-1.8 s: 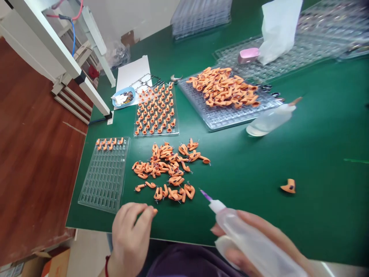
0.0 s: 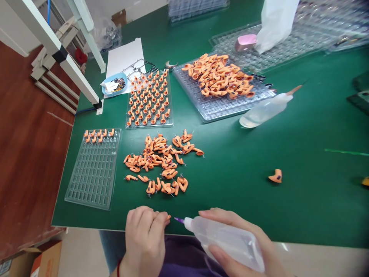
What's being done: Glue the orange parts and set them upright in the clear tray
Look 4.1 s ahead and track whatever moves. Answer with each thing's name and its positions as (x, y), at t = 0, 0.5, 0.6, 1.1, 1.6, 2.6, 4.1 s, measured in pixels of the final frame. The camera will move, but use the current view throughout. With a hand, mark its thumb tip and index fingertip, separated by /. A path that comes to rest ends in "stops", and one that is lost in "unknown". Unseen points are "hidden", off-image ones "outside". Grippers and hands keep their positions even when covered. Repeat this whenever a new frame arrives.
glue bottle with purple nozzle: (224, 240) (224, 241) (233, 242) (220, 239) (223, 240) (227, 244) (232, 251)
orange plastic part: (168, 218) (167, 218) (167, 218) (188, 239) (193, 245) (197, 252) (200, 257)
left hand: (161, 216)/(167, 215) (161, 215)/(167, 216) (161, 216)/(168, 217) (179, 233)/(184, 237) (187, 239)/(189, 242) (193, 246)/(192, 248) (192, 250)/(194, 250)
right hand: (208, 236)/(201, 216) (210, 238)/(203, 217) (218, 243)/(207, 214) (197, 235)/(199, 214) (205, 242)/(207, 217) (207, 246)/(205, 221) (209, 253)/(210, 225)

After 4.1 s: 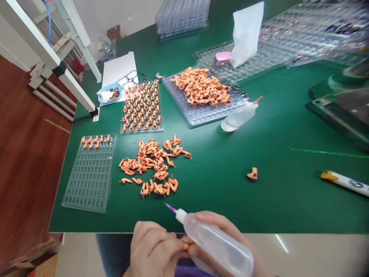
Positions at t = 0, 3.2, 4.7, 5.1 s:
glue bottle with purple nozzle: (216, 242) hidden (207, 234) (212, 236)
orange plastic part: (185, 246) (103, 145) stops
orange plastic part: (126, 181) (158, 216) (176, 230) (181, 235)
left hand: (180, 243)/(184, 244) (151, 219)/(158, 215) (172, 231)/(178, 231) (174, 235)/(180, 234)

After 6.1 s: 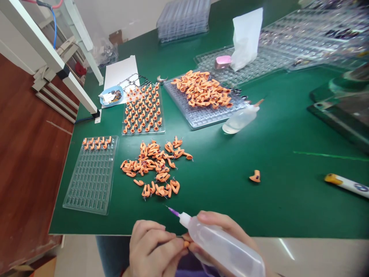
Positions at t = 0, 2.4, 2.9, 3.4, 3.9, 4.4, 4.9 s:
glue bottle with purple nozzle: (224, 248) hidden hidden (224, 234) (230, 233) (220, 231) (217, 232)
orange plastic part: (186, 243) (109, 149) (112, 146) stops
orange plastic part: hidden hidden (124, 170) (153, 211) (162, 214) (165, 215) (166, 215)
left hand: (182, 244)/(184, 243) (115, 154)/(118, 154) (126, 174)/(130, 171) (155, 218)/(155, 210) (165, 218)/(161, 211) (157, 217)/(166, 212) (158, 218)/(167, 213)

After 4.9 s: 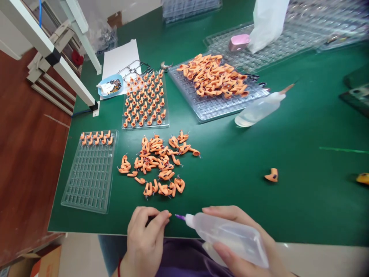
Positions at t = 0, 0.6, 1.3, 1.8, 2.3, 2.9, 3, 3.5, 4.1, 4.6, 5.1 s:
glue bottle with purple nozzle: (226, 237) (212, 240) (219, 239) (231, 249) (227, 248) (219, 239) (218, 238) (224, 240) (231, 240) (236, 248) (243, 268)
orange plastic part: (168, 215) (184, 232) (181, 232) (168, 218) (168, 218) (180, 231) (184, 234) (193, 240) (200, 249) (203, 260) (208, 272)
left hand: (160, 218)/(169, 213) (173, 229)/(183, 229) (171, 228)/(182, 227) (162, 219)/(170, 216) (162, 219)/(170, 216) (175, 227)/(180, 230) (180, 231)/(185, 234) (188, 240)/(191, 239) (188, 245)/(193, 245) (188, 252)/(197, 252) (185, 254)/(202, 255)
right hand: (211, 235)/(204, 215) (200, 236)/(197, 222) (206, 248)/(204, 220) (213, 252)/(202, 222) (213, 250)/(201, 222) (203, 237)/(201, 217) (202, 234)/(199, 217) (203, 237)/(204, 217) (212, 242)/(210, 212) (215, 251)/(208, 217) (216, 257)/(209, 243)

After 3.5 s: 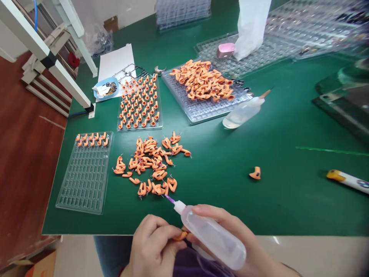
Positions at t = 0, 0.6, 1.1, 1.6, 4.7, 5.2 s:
glue bottle with purple nozzle: (211, 235) (217, 234) (222, 242) (227, 260) (221, 238) (198, 235)
orange plastic part: (182, 235) (187, 243) (190, 253) (194, 263) (76, 150) (76, 150)
orange plastic part: (118, 172) (118, 172) (118, 172) (118, 172) (155, 217) (174, 233)
left hand: (179, 237)/(182, 236) (179, 242)/(184, 242) (179, 248)/(187, 248) (176, 251)/(192, 251) (154, 218)/(161, 214) (172, 235)/(179, 228)
right hand: (193, 234)/(193, 213) (200, 237)/(199, 209) (202, 245)/(198, 214) (205, 252)/(197, 238) (197, 240)/(191, 208) (187, 235)/(180, 214)

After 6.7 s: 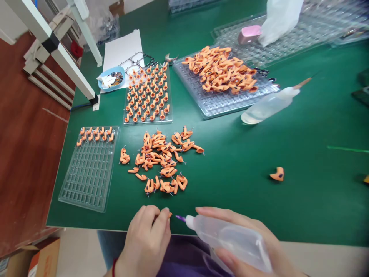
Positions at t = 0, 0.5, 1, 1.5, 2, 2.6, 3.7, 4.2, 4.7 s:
glue bottle with purple nozzle: (228, 240) (241, 242) (236, 246) (235, 245) (220, 239) (230, 240) (235, 243) (239, 246) (239, 249)
orange plastic part: (170, 215) (169, 214) (170, 219) (170, 220) (186, 233) (196, 246) (199, 246) (199, 248) (201, 250)
left hand: (164, 218)/(170, 210) (165, 218)/(170, 211) (167, 220)/(174, 220) (167, 219)/(175, 219) (183, 235)/(191, 232) (195, 248)/(197, 247) (188, 251)/(193, 244) (188, 252)/(195, 245) (189, 254)/(196, 247)
right hand: (211, 241)/(198, 213) (222, 248)/(207, 210) (223, 254)/(207, 219) (218, 250)/(205, 219) (200, 235)/(200, 214) (212, 242)/(205, 212) (215, 246)/(211, 214) (215, 249)/(211, 214) (216, 254)/(213, 220)

